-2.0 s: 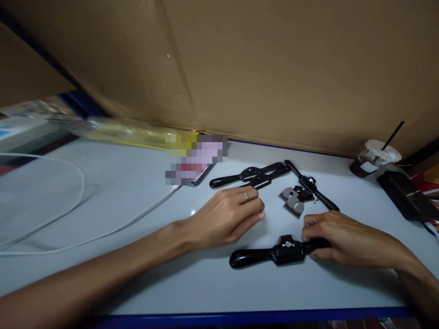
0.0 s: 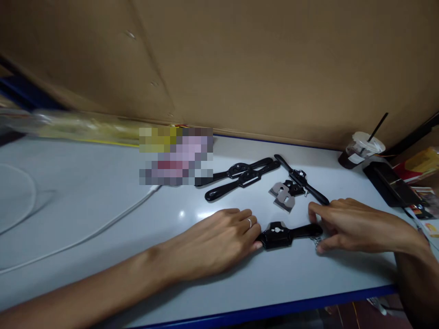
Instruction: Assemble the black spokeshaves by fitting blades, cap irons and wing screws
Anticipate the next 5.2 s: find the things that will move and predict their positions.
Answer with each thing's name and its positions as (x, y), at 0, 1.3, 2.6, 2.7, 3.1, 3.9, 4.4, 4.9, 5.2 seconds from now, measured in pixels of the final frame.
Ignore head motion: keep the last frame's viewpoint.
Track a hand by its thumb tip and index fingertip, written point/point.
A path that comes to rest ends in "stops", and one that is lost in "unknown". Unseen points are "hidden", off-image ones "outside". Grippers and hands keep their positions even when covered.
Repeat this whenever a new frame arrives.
slotted steel blade: (285, 201) (285, 201) (290, 188) (291, 189) (296, 183) (294, 189) stops
silver wing screw: (316, 241) (310, 203) hidden hidden hidden (311, 191) stops
right hand: (320, 248)/(318, 228) (318, 201)/(308, 201) (298, 191)/(291, 182) (293, 195)/(289, 183) (296, 187)/(288, 178) (276, 232)/(271, 232) (282, 228)/(269, 237) (293, 227)/(273, 235) (294, 227)/(273, 234)

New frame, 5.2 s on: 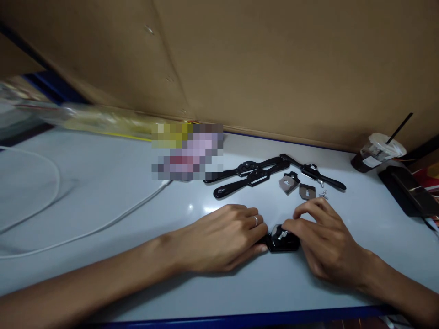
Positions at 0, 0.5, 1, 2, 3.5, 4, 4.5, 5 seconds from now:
black cap iron: (283, 239) (282, 233) (280, 233) (279, 234) (296, 201) (313, 202) (318, 211) (318, 211)
right hand: (304, 232)/(282, 238) (295, 240)/(277, 246) (293, 243)/(276, 246) (282, 241)/(281, 237) (293, 200)/(297, 207) (306, 189)/(310, 192) (312, 185)/(309, 187) (328, 177)/(324, 175)

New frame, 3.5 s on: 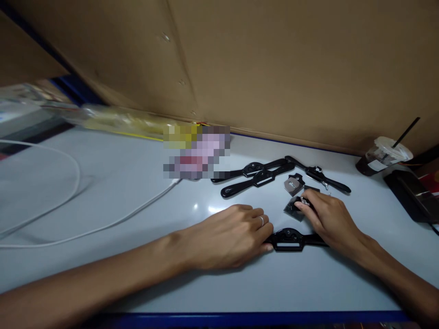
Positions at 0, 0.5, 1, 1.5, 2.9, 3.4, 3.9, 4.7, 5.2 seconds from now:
black spokeshave body: (288, 240) (288, 240) (288, 240) (288, 240) (265, 183) stops
black spokeshave body: (316, 174) (316, 174) (316, 174) (316, 174) (339, 166) (291, 248) (293, 234) (286, 239) (287, 241)
black cap iron: (301, 203) (318, 204) (323, 213) (323, 213) (323, 213) (323, 213) hidden hidden hidden
black cap iron: (316, 172) (316, 172) (316, 172) (316, 172) (340, 164) (290, 244) (293, 231) (284, 236) (288, 238)
left hand: (272, 244)/(259, 242) (270, 244)/(258, 242) (270, 244)/(258, 242) (273, 244)/(258, 243) (257, 188)/(247, 189) (269, 232)/(247, 238) (261, 213)/(256, 229) (269, 242)/(257, 235) (270, 245)/(257, 238)
right hand: (298, 201)/(302, 209) (311, 191)/(315, 194) (317, 187)/(314, 189) (333, 180)/(329, 177) (338, 177)/(340, 184) (313, 249)/(310, 254) (311, 243)/(316, 248) (296, 231)/(286, 233) (314, 222)/(301, 235)

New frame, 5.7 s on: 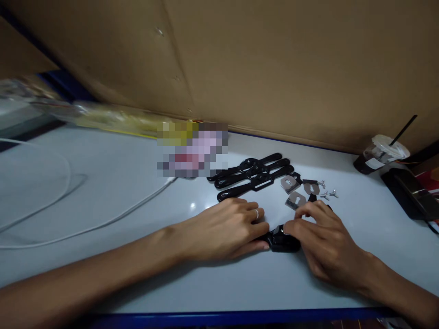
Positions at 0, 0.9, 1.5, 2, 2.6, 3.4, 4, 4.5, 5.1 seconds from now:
black cap iron: (283, 238) (284, 237) (282, 234) (280, 234) (282, 233) (284, 233) (286, 230) (291, 219) hidden
right hand: (307, 234)/(289, 243) (306, 231)/(285, 236) (305, 237)/(281, 242) (304, 241)/(277, 246) (300, 244)/(280, 254) (285, 229)/(291, 234) (283, 230)/(287, 232) (291, 213)/(295, 220) (281, 234)/(290, 236)

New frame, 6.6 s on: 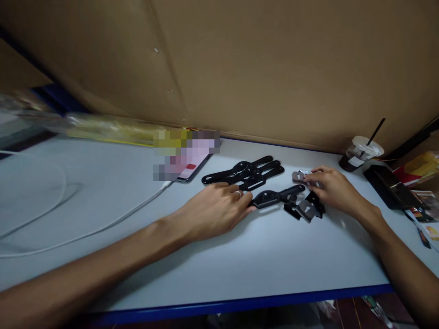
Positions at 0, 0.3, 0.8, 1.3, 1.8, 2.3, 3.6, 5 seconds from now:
black spokeshave body: (268, 199) (258, 188) (257, 188) (256, 189) (256, 189) (257, 189) (256, 188) (279, 237)
slotted steel blade: (307, 210) (307, 210) (307, 210) (307, 210) (307, 210) (307, 210) (307, 210) (292, 189)
black cap iron: (293, 210) (293, 210) (293, 210) (293, 210) (293, 210) (301, 208) (300, 219) (300, 219)
left hand: (255, 205)/(239, 206) (249, 196)/(235, 199) (246, 196)/(236, 198) (245, 196)/(237, 198) (245, 197)/(235, 200) (244, 196)/(236, 198) (233, 171)/(227, 170) (258, 232)/(255, 242)
right hand: (312, 183)/(302, 183) (308, 175)/(309, 166) (302, 185)/(298, 185) (302, 205)/(287, 194) (327, 177)/(329, 179) (296, 215)/(296, 194) (323, 175)/(318, 177) (303, 186)/(304, 184)

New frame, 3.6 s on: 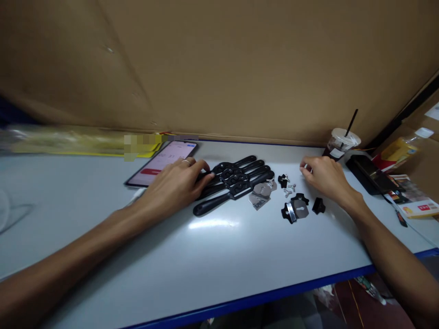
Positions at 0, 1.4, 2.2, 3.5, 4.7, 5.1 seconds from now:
black spokeshave body: (240, 188) (265, 235) (267, 240) stops
slotted steel blade: (300, 207) (275, 185) (262, 228) (264, 233) stops
left hand: (213, 173)/(207, 173) (241, 232)/(238, 243) (247, 238)/(238, 243) stops
right hand: (305, 169)/(302, 171) (287, 181)/(288, 180) (265, 221)/(270, 227) (286, 176)/(300, 190) (294, 172)/(293, 176) (270, 203)/(273, 207)

